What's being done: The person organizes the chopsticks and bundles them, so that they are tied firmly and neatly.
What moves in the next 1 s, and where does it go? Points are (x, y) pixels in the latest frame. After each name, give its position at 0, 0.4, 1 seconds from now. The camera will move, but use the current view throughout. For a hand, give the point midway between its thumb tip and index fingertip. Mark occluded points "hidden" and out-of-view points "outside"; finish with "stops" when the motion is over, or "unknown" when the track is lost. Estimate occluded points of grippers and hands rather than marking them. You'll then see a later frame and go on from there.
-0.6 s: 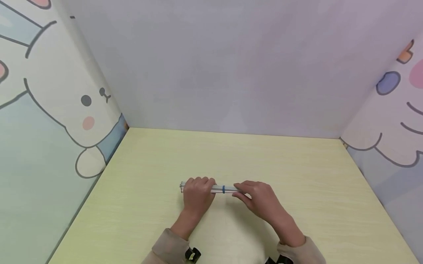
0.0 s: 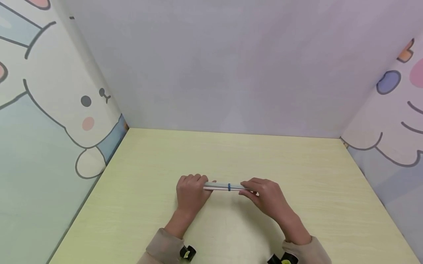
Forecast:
right hand: (242, 193) (250, 189) (252, 183)

